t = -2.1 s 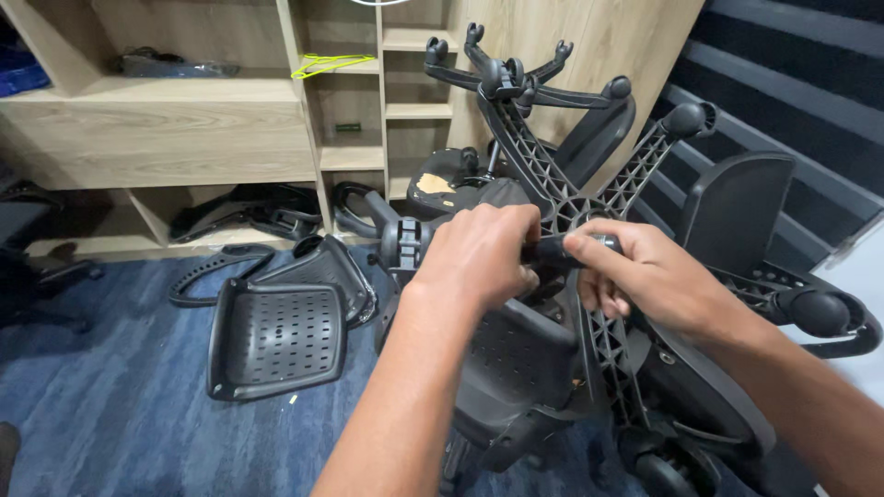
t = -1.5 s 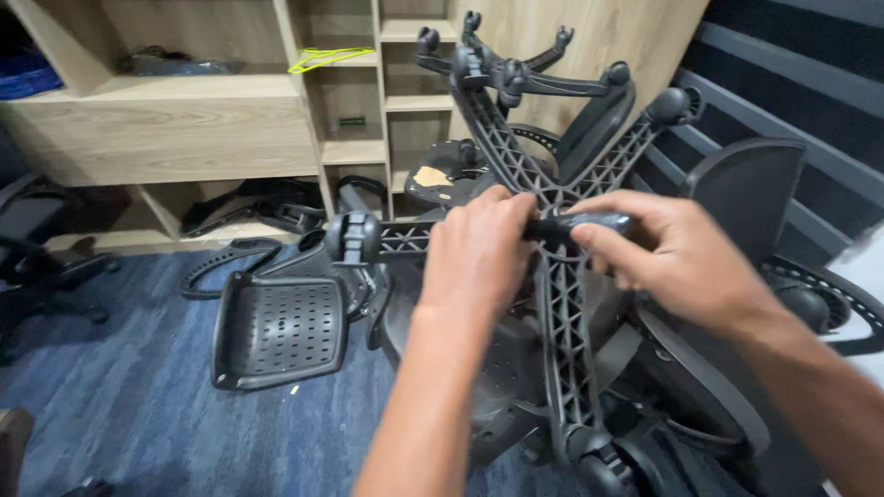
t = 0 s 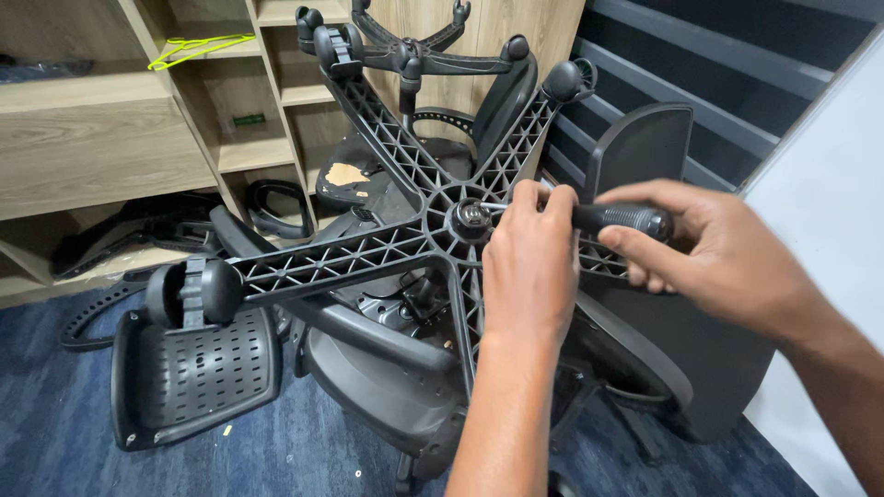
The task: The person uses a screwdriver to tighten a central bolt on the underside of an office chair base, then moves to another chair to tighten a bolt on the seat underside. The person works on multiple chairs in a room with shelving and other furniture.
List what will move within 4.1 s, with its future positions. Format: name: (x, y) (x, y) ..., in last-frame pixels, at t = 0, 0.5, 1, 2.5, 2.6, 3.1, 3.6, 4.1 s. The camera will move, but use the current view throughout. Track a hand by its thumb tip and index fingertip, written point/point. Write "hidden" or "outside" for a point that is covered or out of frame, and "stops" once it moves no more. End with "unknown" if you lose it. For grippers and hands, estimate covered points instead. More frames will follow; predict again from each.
black-handled screwdriver: (591, 217) (588, 207) (588, 209) (576, 188) (573, 192) (577, 186) stops
left hand: (567, 223)/(564, 207) (573, 222)/(565, 194) (576, 228)/(568, 190) (566, 206)/(549, 164) (554, 215)/(543, 182) (562, 210)/(547, 168) (562, 211)/(563, 176) (572, 207)/(574, 171)
right hand: (611, 241)/(600, 214) (620, 236)/(617, 206) (612, 246)/(604, 201) (601, 229)/(601, 174) (614, 220)/(601, 140) (599, 220)/(600, 170) (600, 213)/(588, 170) (600, 211)/(597, 169)

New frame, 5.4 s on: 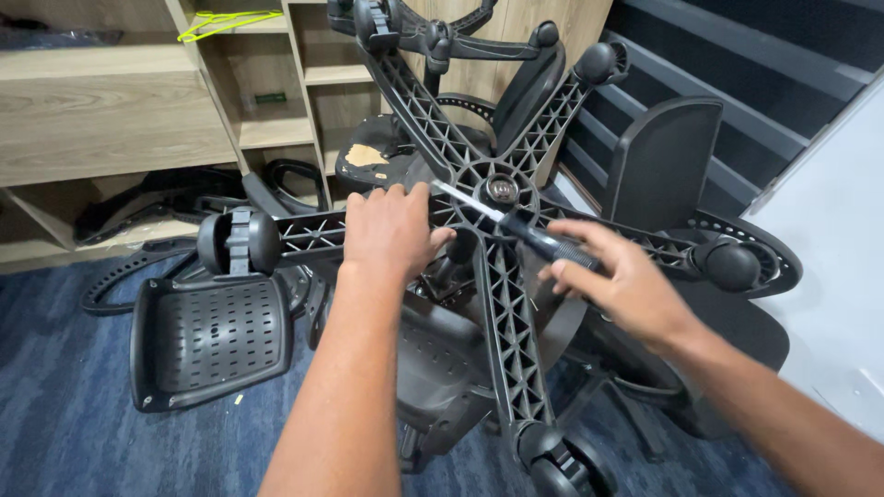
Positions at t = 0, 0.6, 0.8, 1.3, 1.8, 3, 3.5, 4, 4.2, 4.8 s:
black-handled screwdriver: (522, 229) (537, 245) (541, 244) (569, 223) (565, 222) (558, 230) (582, 214) (568, 215) (573, 218) (572, 206)
left hand: (453, 235)/(416, 205) (442, 243)/(412, 207) (441, 240)/(414, 206) (460, 219)/(433, 190) (453, 220)/(434, 200) (452, 236)/(438, 223) (463, 249)/(453, 230) (481, 115)/(381, 141) (448, 117)/(409, 148) (442, 129)/(422, 146)
right hand: (559, 269)/(548, 230) (528, 279)/(521, 286) (512, 285)/(515, 279) (538, 265)/(534, 261) (546, 267)/(538, 265) (547, 274)/(535, 273) (559, 241)/(555, 240) (557, 249)/(551, 248) (561, 250)/(557, 248) (560, 244)/(558, 241)

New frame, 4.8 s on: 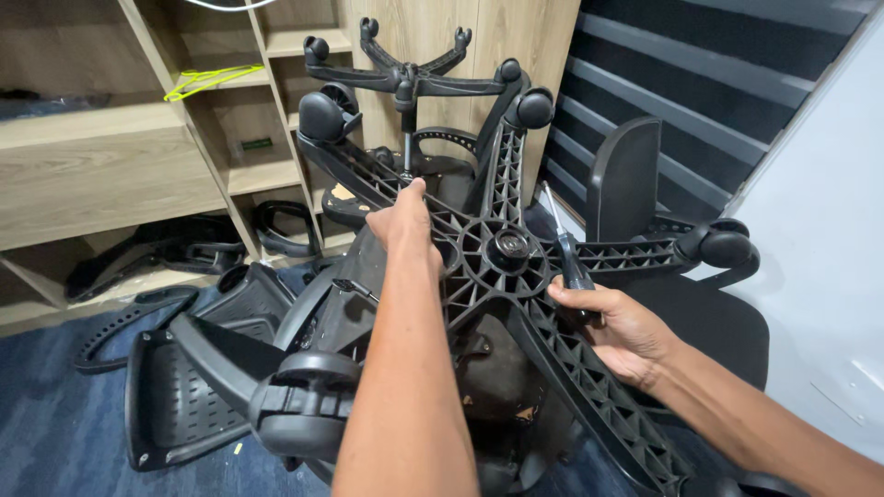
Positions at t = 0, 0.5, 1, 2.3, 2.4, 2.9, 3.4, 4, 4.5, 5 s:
black-handled screwdriver: (566, 248) (564, 251) (557, 219) (550, 239) (549, 239) (545, 247) (547, 248) (549, 253) (545, 256) (537, 256)
black office chair with five-star wheeled base: (490, 283) (487, 287) (478, 270) (480, 280) (480, 282) (485, 284) (487, 289) (492, 291) (486, 293) (481, 295)
left hand: (421, 177)/(402, 193) (411, 176)/(408, 177) (404, 138)/(405, 153) (420, 167)/(419, 179) (419, 169)/(421, 180) (415, 199)/(413, 200) (413, 199)/(409, 206) (422, 203)/(413, 228) (419, 201)/(411, 228) (448, 228)/(445, 257)
right hand: (559, 290)/(555, 287) (558, 285)/(553, 284) (553, 259)/(552, 253) (544, 280)/(538, 272) (545, 281)/(537, 275) (540, 289)/(539, 281) (544, 289)/(541, 284) (547, 292)/(544, 289) (547, 302)/(543, 296) (545, 308)/(536, 297)

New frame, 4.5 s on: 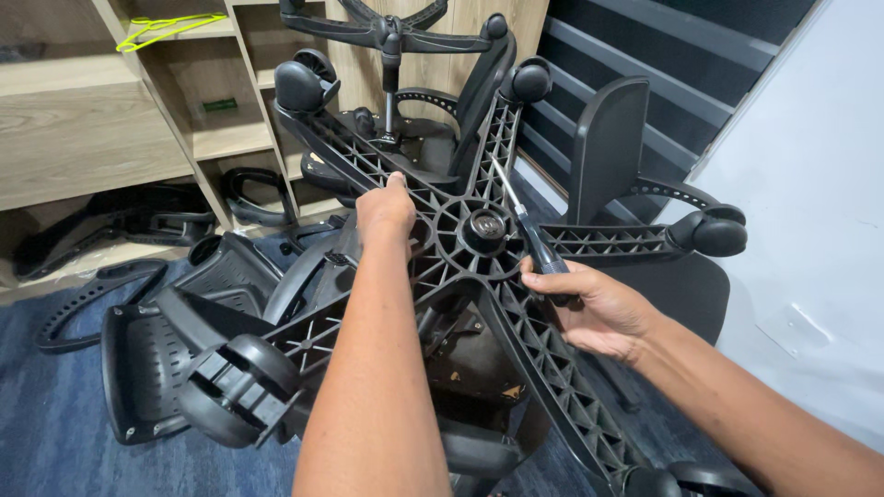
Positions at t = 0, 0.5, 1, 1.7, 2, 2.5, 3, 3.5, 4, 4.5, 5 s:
black-handled screwdriver: (530, 232) (522, 232) (528, 240) (527, 222) (529, 212) (535, 186) (544, 205) (571, 213) (565, 232) (570, 221) (577, 213)
black office chair with five-star wheeled base: (470, 269) (463, 270) (462, 279) (460, 273) (458, 271) (448, 272) (454, 282) (456, 280) (434, 291) (433, 280) (445, 280)
left hand: (398, 171)/(389, 200) (429, 200)/(426, 230) (438, 213)/(428, 230) (448, 211)/(431, 240) (361, 170)/(376, 195) (364, 179)/(372, 178) (381, 173)/(377, 172) (383, 182)/(372, 173) (385, 177)/(377, 169) (377, 171)/(376, 165) (389, 168)/(381, 164)
right hand: (532, 279)/(528, 272) (530, 285)/(521, 273) (536, 288)/(524, 276) (532, 273)/(521, 260) (535, 271)/(525, 257) (537, 234)/(529, 228) (524, 222)/(512, 226) (546, 225)/(535, 227) (551, 237)/(542, 240) (552, 234)/(544, 238) (565, 226)/(555, 233)

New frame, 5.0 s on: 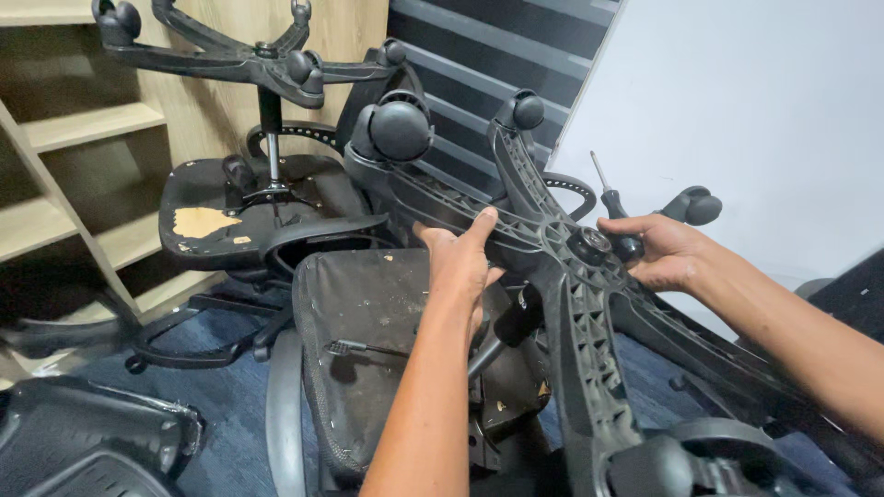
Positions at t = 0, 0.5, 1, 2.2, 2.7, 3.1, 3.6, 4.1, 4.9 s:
black-handled screwdriver: (613, 208) (613, 202) (647, 203) (649, 241) (631, 278) (612, 285) (622, 257) (618, 251) (632, 192)
black office chair with five-star wheeled base: (539, 301) (549, 304) (540, 319) (525, 321) (495, 318) (485, 323) (490, 322) (490, 320) (473, 327)
left hand: (495, 214)/(433, 210) (497, 218)/(458, 208) (477, 217)/(471, 228) (434, 217)/(412, 170) (404, 217)/(407, 174) (397, 222)/(403, 179) (397, 227)/(408, 188) (400, 228)/(409, 189) (363, 163)/(379, 152)
right hand: (605, 222)/(597, 229) (607, 224)/(598, 232) (626, 245)/(633, 239) (697, 264)/(695, 226) (666, 331)/(684, 273) (648, 330)/(671, 293) (669, 281)/(689, 261) (668, 285)/(678, 256) (678, 206)/(689, 216)

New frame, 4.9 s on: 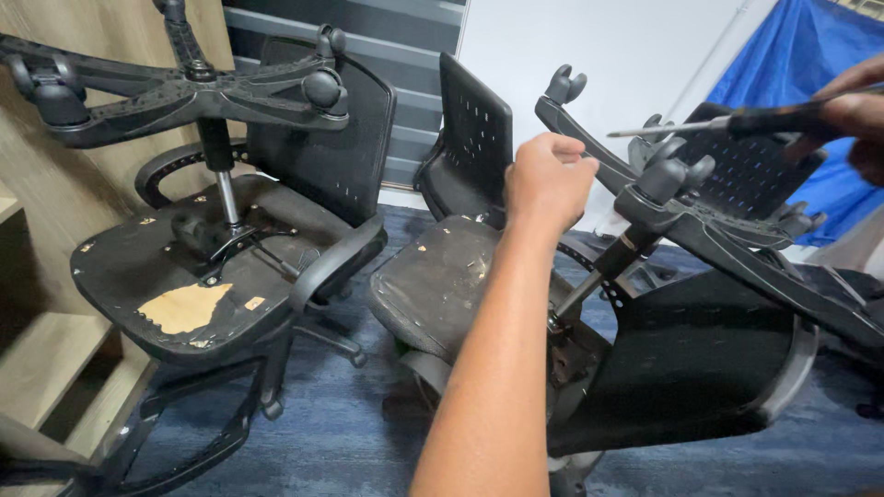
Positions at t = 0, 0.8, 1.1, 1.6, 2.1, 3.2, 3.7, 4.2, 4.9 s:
black-handled screwdriver: (760, 121) (721, 172) (631, 155) (655, 92) (652, 128) (628, 121) (626, 125) (636, 147) (632, 144)
left hand: (593, 164)/(578, 151) (623, 220)/(632, 209) (538, 201)/(536, 210) (539, 172)/(530, 154) (556, 141)/(552, 132) (522, 121)/(526, 115) (533, 114)/(534, 102) (544, 120)/(522, 104) (540, 131)/(523, 116)
right hand: (827, 121)/(811, 125) (752, 173)/(751, 171) (652, 159)/(663, 139) (683, 83)/(690, 81) (668, 128)/(685, 115) (648, 118)/(675, 96) (645, 127)/(657, 105) (658, 152)/(666, 131) (655, 145)/(657, 123)

